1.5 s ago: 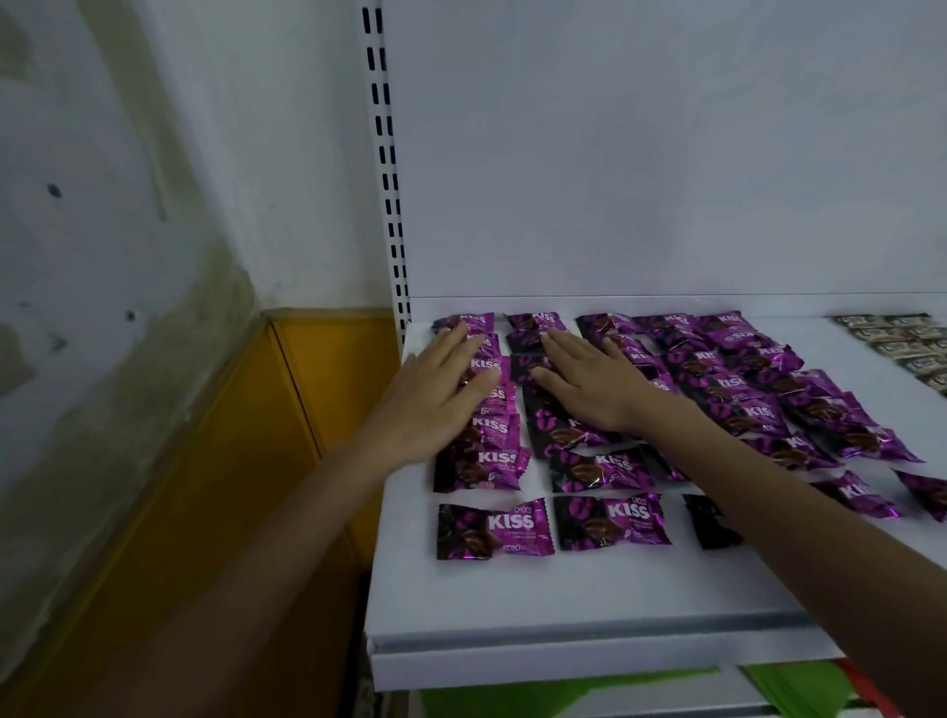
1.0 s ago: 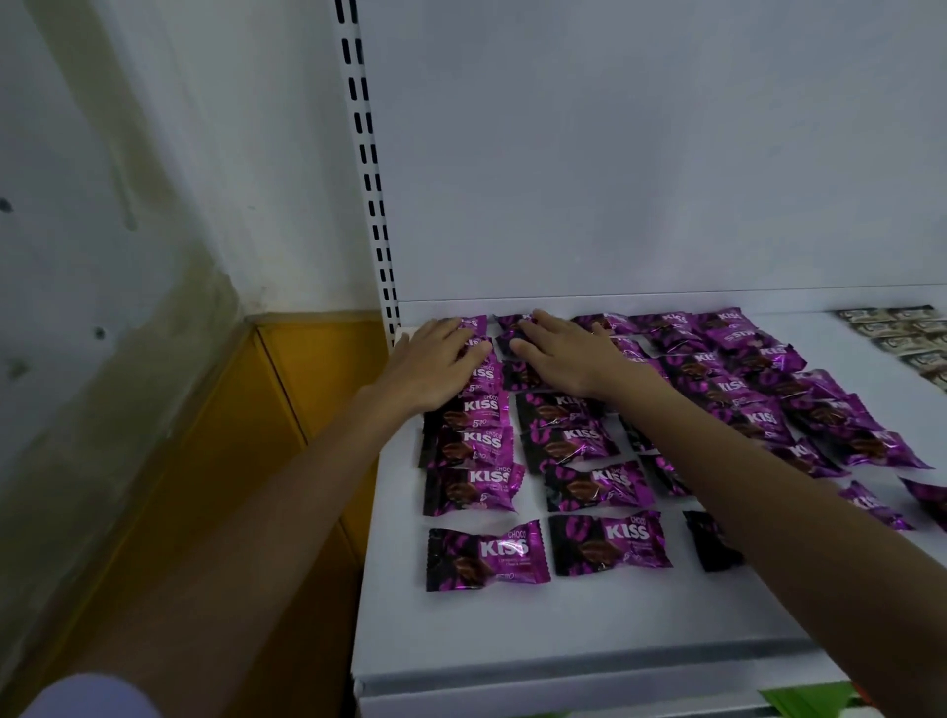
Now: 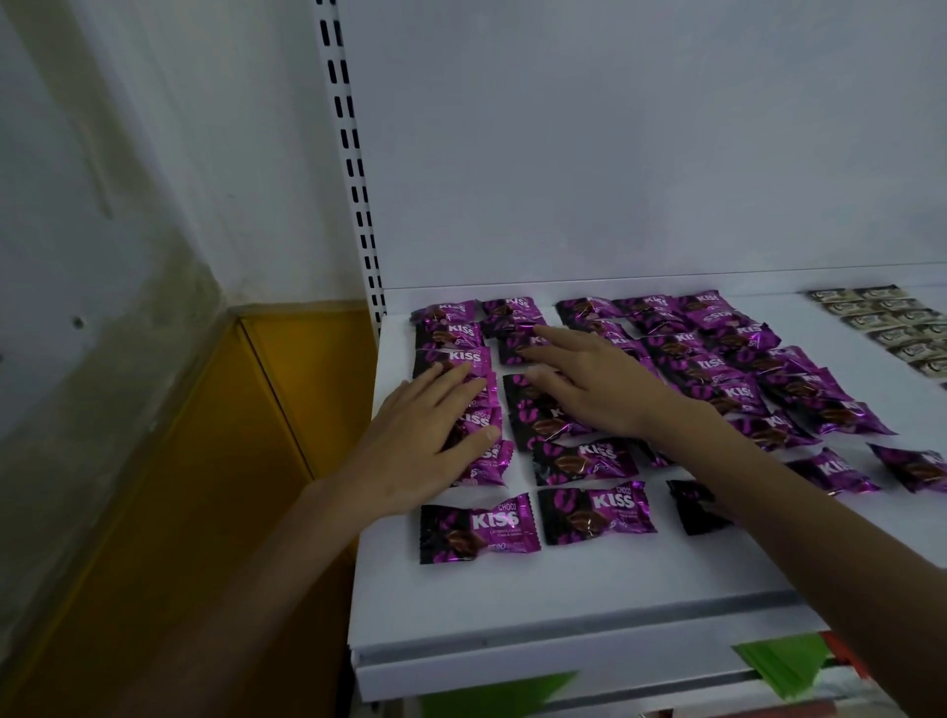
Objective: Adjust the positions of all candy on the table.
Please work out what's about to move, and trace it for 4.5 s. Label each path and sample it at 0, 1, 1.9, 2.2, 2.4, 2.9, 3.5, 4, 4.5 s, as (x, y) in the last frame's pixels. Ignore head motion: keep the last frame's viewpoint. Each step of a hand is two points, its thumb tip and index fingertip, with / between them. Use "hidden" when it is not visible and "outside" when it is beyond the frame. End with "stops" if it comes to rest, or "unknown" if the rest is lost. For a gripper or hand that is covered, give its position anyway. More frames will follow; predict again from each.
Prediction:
purple KISS candy packet: (698, 506) (698, 506) (698, 506) (698, 506) (698, 506) (698, 506) (758, 499) (756, 500) (744, 500)
purple KISS candy packet: (596, 511) (596, 511) (596, 511) (596, 511) (596, 511) (583, 514) (558, 514) (541, 515) (541, 515)
purple KISS candy packet: (584, 460) (584, 460) (592, 439) (569, 438) (567, 446) stops
left hand: (505, 426)/(489, 369) (498, 450)/(502, 396) (486, 504)/(500, 459) (481, 504)/(498, 463) (480, 501)/(499, 447) (527, 530)/(543, 494) (732, 502)/(704, 410) (761, 513)/(726, 437) (763, 516)/(723, 438)
right hand: (528, 367)/(520, 349) (559, 415)/(543, 407) (529, 496)/(505, 473) (538, 505)/(516, 477) (602, 511)/(573, 463) (619, 514)/(585, 452) (591, 324)/(583, 302) (608, 324)/(591, 322) (601, 318)/(589, 323)

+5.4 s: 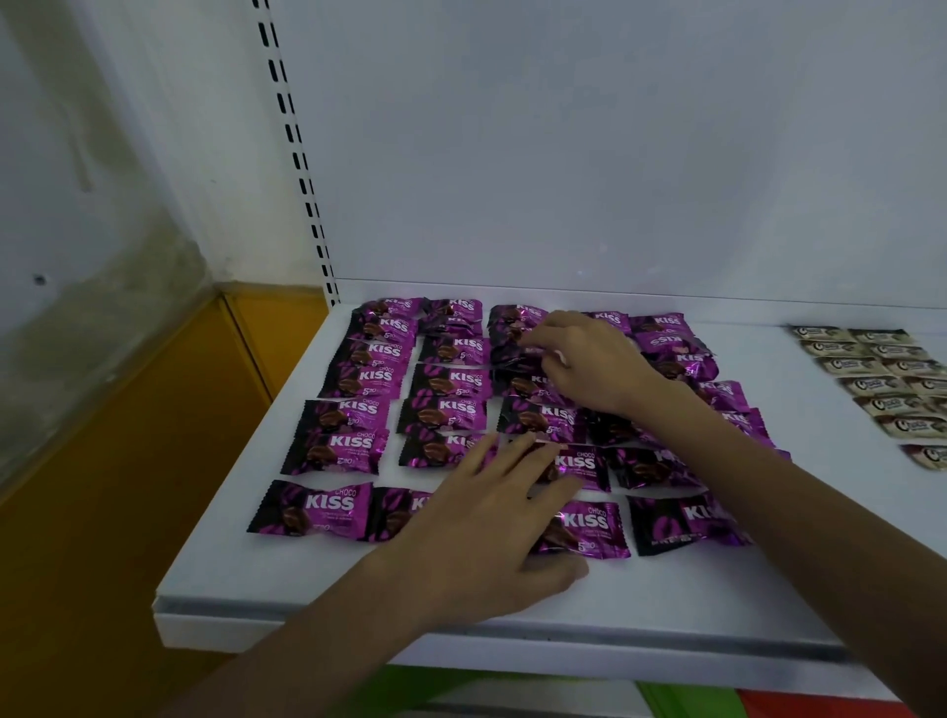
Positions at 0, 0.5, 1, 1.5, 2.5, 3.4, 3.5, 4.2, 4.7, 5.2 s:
purple KISS candy packet: (684, 523) (684, 523) (684, 523) (684, 523) (697, 522) (718, 530) (718, 530) (718, 530) (718, 530) (695, 530)
purple KISS candy packet: (580, 529) (580, 529) (580, 529) (550, 527) (522, 523) stops
purple KISS candy packet: (570, 466) (570, 466) (570, 466) (533, 463) stops
left hand: (589, 551)/(588, 462) (580, 553)/(573, 479) (561, 549)/(553, 495) (537, 579)/(531, 542) (732, 543)/(697, 449) (710, 546)/(682, 486) (709, 544)/(681, 485) (707, 559)/(682, 494) (706, 581)/(682, 511) (700, 593)/(682, 524)
right hand: (547, 348)/(521, 334) (537, 370)/(528, 364) (538, 408)/(527, 383) (556, 482)/(539, 470) (620, 325)/(619, 340) (616, 351)/(601, 341) (613, 364)/(599, 348) (636, 388)/(610, 383) (662, 423)/(620, 423) (685, 458)/(639, 463)

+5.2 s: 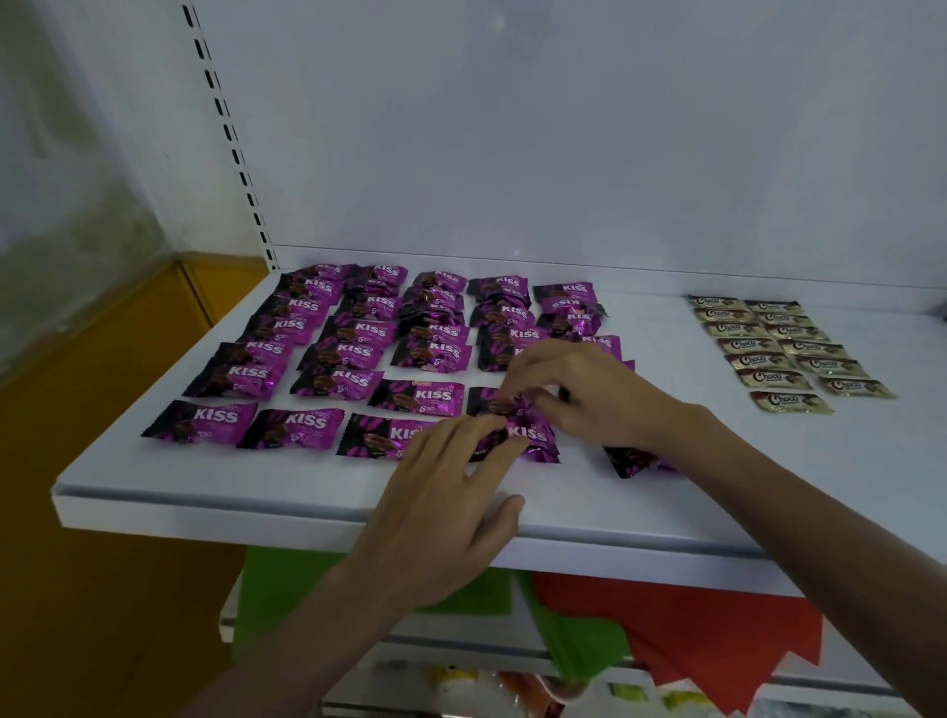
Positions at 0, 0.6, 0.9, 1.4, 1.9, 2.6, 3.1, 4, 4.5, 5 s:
purple KISS candy packet: (636, 460) (636, 460) (636, 460) (578, 463) (529, 470) (532, 455) stops
purple KISS candy packet: (518, 440) (505, 417) (506, 409) (513, 407) stops
left hand: (516, 491)/(517, 440) (522, 483)/(509, 428) (543, 490)/(539, 444) (553, 488)/(553, 431) (527, 490)/(520, 440) (532, 454)/(533, 418) (533, 457)/(530, 413) (532, 457)/(517, 415) (528, 457)/(521, 412) (530, 450)/(526, 406)
right hand: (534, 389)/(498, 395) (520, 420)/(500, 405) (567, 386)/(545, 377) (552, 468)/(549, 448) (534, 419)/(518, 392) (562, 292)/(559, 306) (518, 322)/(507, 304) (525, 337)/(539, 343) (580, 307)/(567, 310) (593, 315)/(567, 310)

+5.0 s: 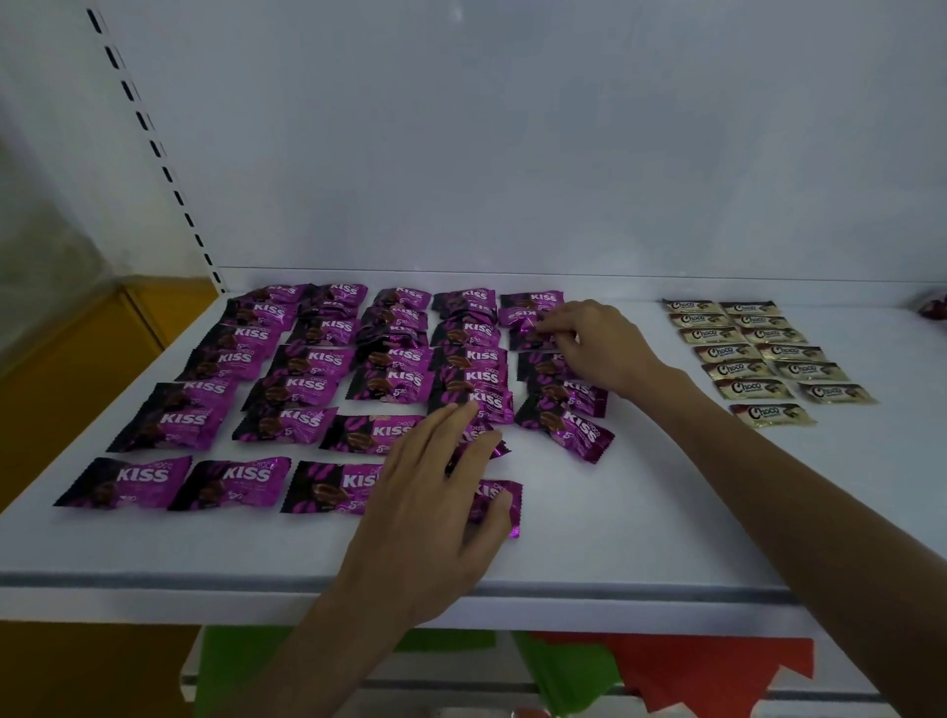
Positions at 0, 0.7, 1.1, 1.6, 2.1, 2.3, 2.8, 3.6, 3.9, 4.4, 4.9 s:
purple KISS candy packet: (567, 428) (567, 428) (567, 428) (582, 429) (615, 436) (615, 436) hidden hidden hidden (547, 415) (550, 414)
left hand: (496, 492)/(491, 438) (515, 514)/(508, 476) (513, 517)/(504, 482) (569, 521)/(551, 490) (628, 482)/(613, 444) (646, 520)/(604, 481) (571, 492)/(549, 435) (477, 498)/(468, 471) (475, 505)/(460, 484) (496, 479)/(472, 439) (748, 410)/(734, 368)
right hand: (563, 330)/(536, 324) (583, 369)/(560, 362) (587, 377)/(566, 371) (597, 410)/(576, 406) (696, 428)/(674, 405) (594, 408)/(579, 356) (550, 408)/(534, 362) (488, 452)/(473, 431) (476, 454)/(463, 434) (528, 413)/(512, 401) (815, 368)/(789, 347)

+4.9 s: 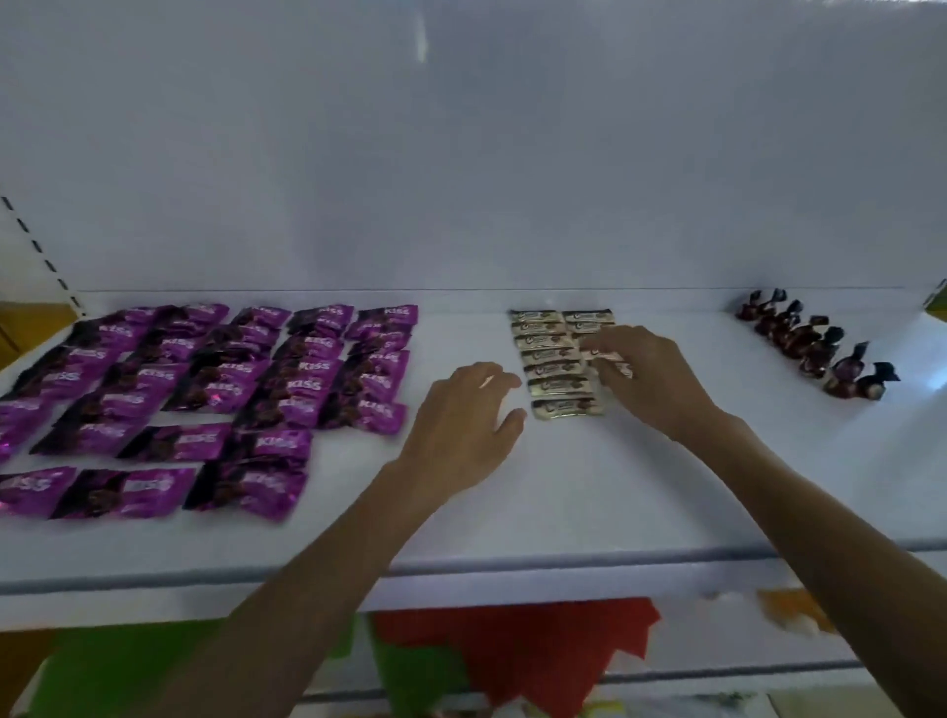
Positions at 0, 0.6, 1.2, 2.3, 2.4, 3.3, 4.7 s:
left hand: (523, 401)/(522, 365) (586, 379)/(573, 349) (602, 384)/(573, 351) (595, 350)/(577, 333) (633, 359)/(611, 334) (873, 394)/(776, 333) (875, 399)/(782, 332)
right hand: (599, 363)/(582, 346) (621, 353)/(607, 338) (632, 368)/(604, 356) (640, 302)/(623, 276) (686, 303)/(670, 273) (821, 322)/(797, 314) (831, 330)/(804, 328)

